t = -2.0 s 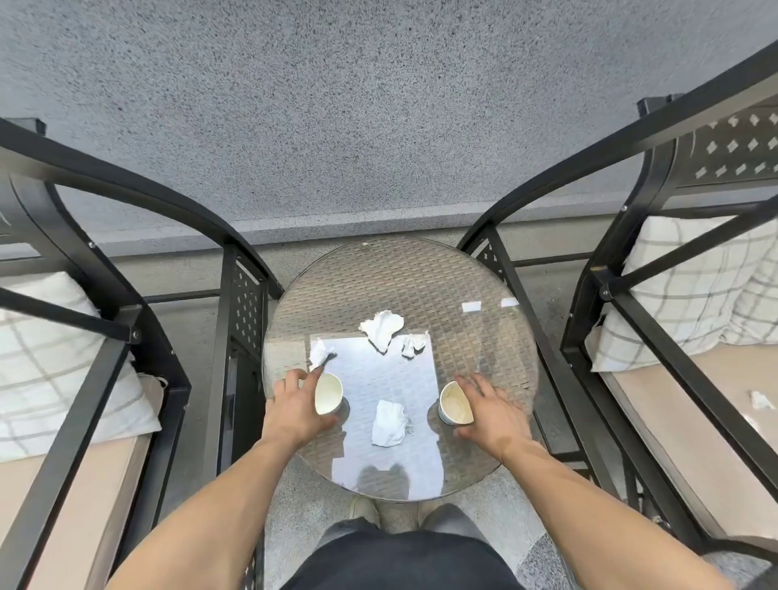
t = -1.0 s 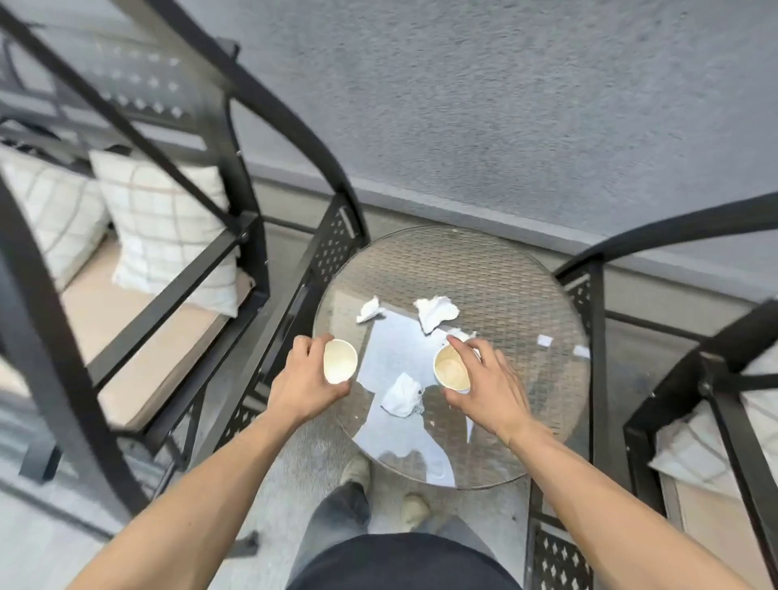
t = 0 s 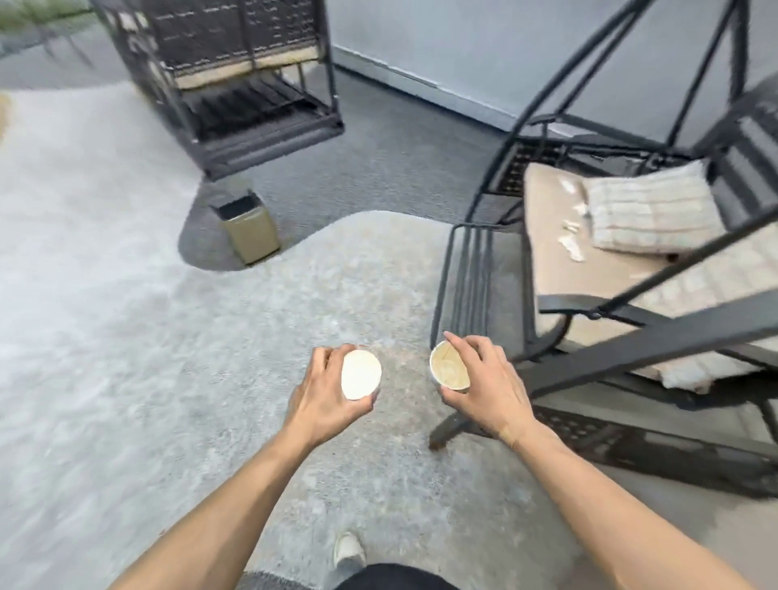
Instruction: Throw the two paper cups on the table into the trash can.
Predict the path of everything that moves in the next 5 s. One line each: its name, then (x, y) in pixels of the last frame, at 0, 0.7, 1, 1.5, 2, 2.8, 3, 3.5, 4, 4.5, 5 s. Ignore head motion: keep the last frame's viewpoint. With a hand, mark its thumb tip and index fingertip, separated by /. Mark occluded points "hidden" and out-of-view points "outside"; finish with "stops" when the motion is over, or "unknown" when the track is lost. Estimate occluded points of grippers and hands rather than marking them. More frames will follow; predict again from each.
paper cup with white inside: (361, 375) (153, 353) (165, 289) (181, 213) (156, 161) (175, 116) (180, 115) (196, 154) (226, 198) (231, 203) (235, 203)
paper cup with brown-stained inside: (450, 366) (265, 308) (258, 250) (261, 190) (221, 144) (213, 104) (212, 102) (221, 144) (241, 190) (240, 198) (247, 191)
left hand: (378, 395)/(354, 347) (182, 358)/(142, 333) (189, 300)/(152, 278) (200, 220)/(169, 207) (171, 169)/(151, 160) (184, 127)/(169, 114) (189, 125)/(173, 113) (201, 159)/(190, 150) (230, 202)/(220, 194) (235, 206)/(227, 198) (213, 129)/(206, 125)
right hand: (441, 393)/(448, 336) (264, 326)/(259, 284) (260, 270)/(254, 234) (259, 204)/(257, 178) (223, 161)/(220, 136) (215, 117)/(213, 101) (213, 113)/(211, 100) (221, 150)/(220, 141) (241, 196)/(240, 186) (242, 203)/(241, 193) (220, 126)/(223, 121)

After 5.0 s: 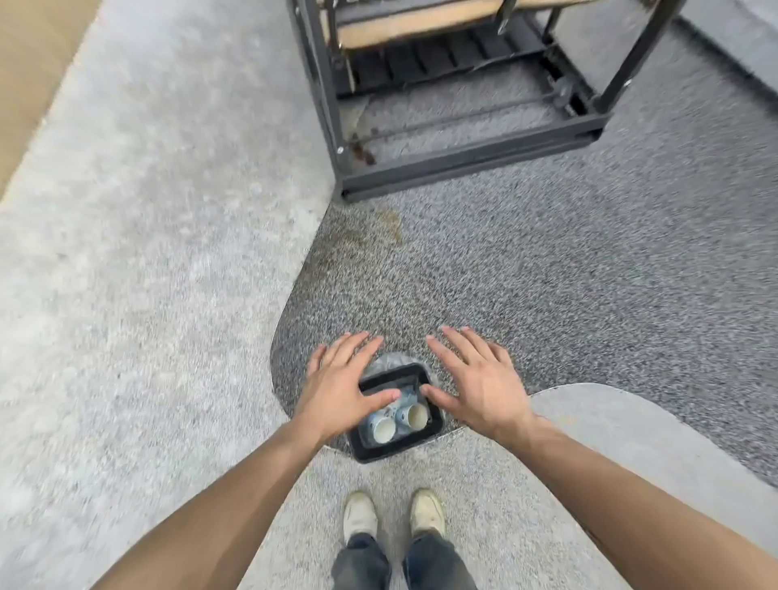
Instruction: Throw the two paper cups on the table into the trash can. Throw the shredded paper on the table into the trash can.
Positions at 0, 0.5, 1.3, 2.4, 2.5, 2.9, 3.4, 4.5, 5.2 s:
left hand: (400, 389)/(379, 331) (597, 447)/(615, 295) unknown
right hand: (423, 383)/(431, 333) (718, 509)/(773, 392) unknown

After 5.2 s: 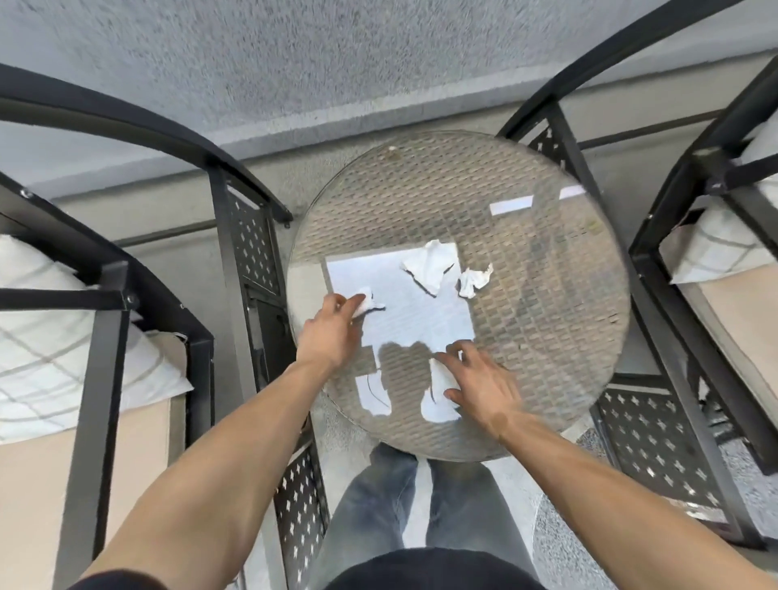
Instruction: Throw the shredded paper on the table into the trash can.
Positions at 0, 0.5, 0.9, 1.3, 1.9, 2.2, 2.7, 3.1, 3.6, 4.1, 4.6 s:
large crumpled white paper scrap: (429, 265) (429, 265) (440, 259) (436, 290) (407, 276) (375, 289) (331, 429) outside outside hidden hidden
flat white paper scrap: (441, 380) (456, 350) (467, 305) (469, 302) (494, 271) (470, 287) (462, 425) outside outside hidden hidden
left hand: (356, 323)/(359, 294) (370, 295)/(371, 288) (423, 278)/(426, 274) (413, 290)/(423, 283) (395, 282)/(407, 268) (360, 300)/(377, 291) (339, 450)/(334, 449) outside outside unknown
right hand: (452, 391)/(439, 354) (473, 343)/(461, 337) (474, 295)/(476, 292) (489, 296)/(476, 291) (503, 277)/(494, 256) (481, 282)/(467, 269) (462, 415)/(442, 409) outside outside unknown

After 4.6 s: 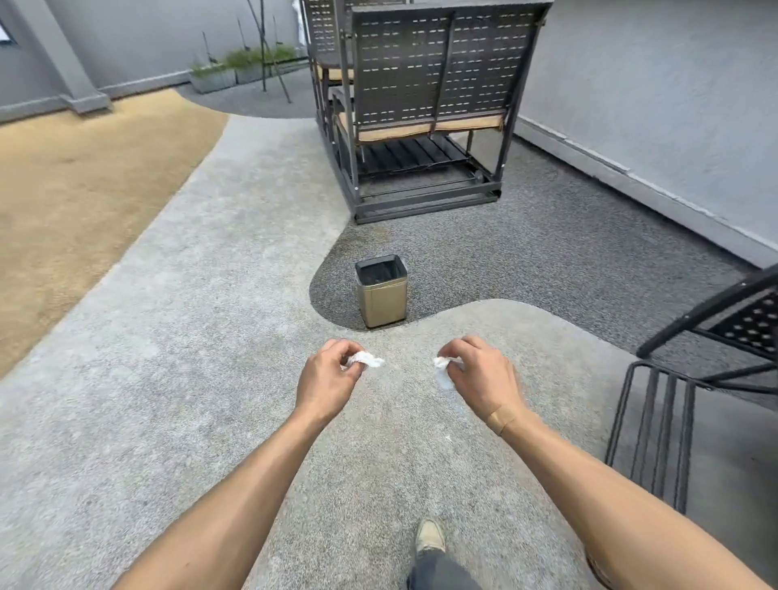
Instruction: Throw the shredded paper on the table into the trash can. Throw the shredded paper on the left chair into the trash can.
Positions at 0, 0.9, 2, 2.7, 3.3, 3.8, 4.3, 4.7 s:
large crumpled white paper scrap: (366, 360) (359, 236) (368, 177) (367, 242) (372, 259) hidden hidden hidden
flat white paper scrap: (444, 369) (417, 232) (397, 179) (391, 242) (383, 263) hidden hidden hidden
left hand: (366, 363)/(366, 359) (359, 237)/(359, 232) (367, 179)/(367, 175) (367, 242)/(366, 240) (371, 262)/(368, 259) (376, 207)/(373, 203) (396, 131)/(395, 121) (422, 115)/(432, 107)
right hand: (450, 362)/(440, 359) (422, 226)/(414, 226) (400, 176)/(396, 173) (394, 239)/(391, 238) (389, 259)/(390, 258) (389, 206)/(392, 201) (412, 130)/(422, 123) (441, 121)/(461, 112)

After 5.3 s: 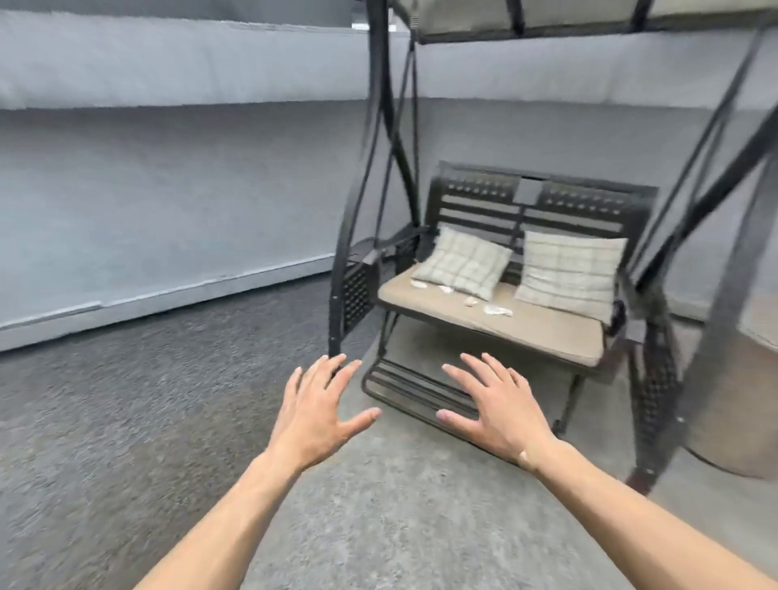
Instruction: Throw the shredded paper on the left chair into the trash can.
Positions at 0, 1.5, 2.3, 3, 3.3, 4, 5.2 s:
left hand: (387, 407)/(367, 357) (592, 302)/(584, 283) (523, 247)/(509, 239) (479, 231)/(469, 227) (456, 230)/(449, 227) (429, 275)/(422, 271) (449, 292)/(448, 294)
right hand: (451, 410)/(456, 361) (655, 321)/(671, 308) (560, 256)/(564, 246) (512, 238)/(516, 231) (490, 238)/(497, 234) (484, 287)/(495, 285) (467, 303)/(466, 302)

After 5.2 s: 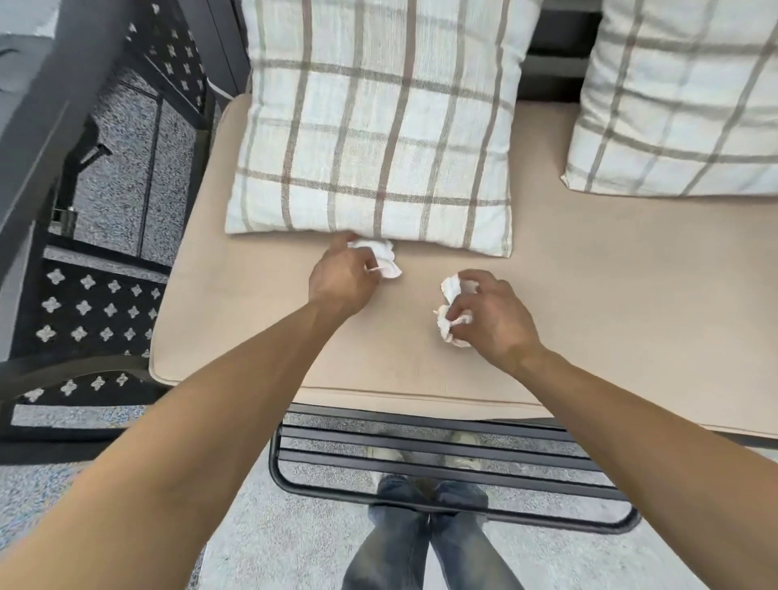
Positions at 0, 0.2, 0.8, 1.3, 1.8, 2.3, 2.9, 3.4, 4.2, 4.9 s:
triangular white paper scrap: (381, 257) (391, 258) (368, 266) outside hidden hidden hidden hidden hidden outside
stained crumpled paper scrap: (453, 307) (443, 313) (509, 305) hidden hidden hidden hidden hidden hidden outside
left hand: (377, 270)/(374, 269) (378, 267)/(378, 262) (344, 283)/(345, 258) unknown
right hand: (455, 329)/(450, 322) (456, 325)/(446, 319) (526, 319)/(504, 269) unknown

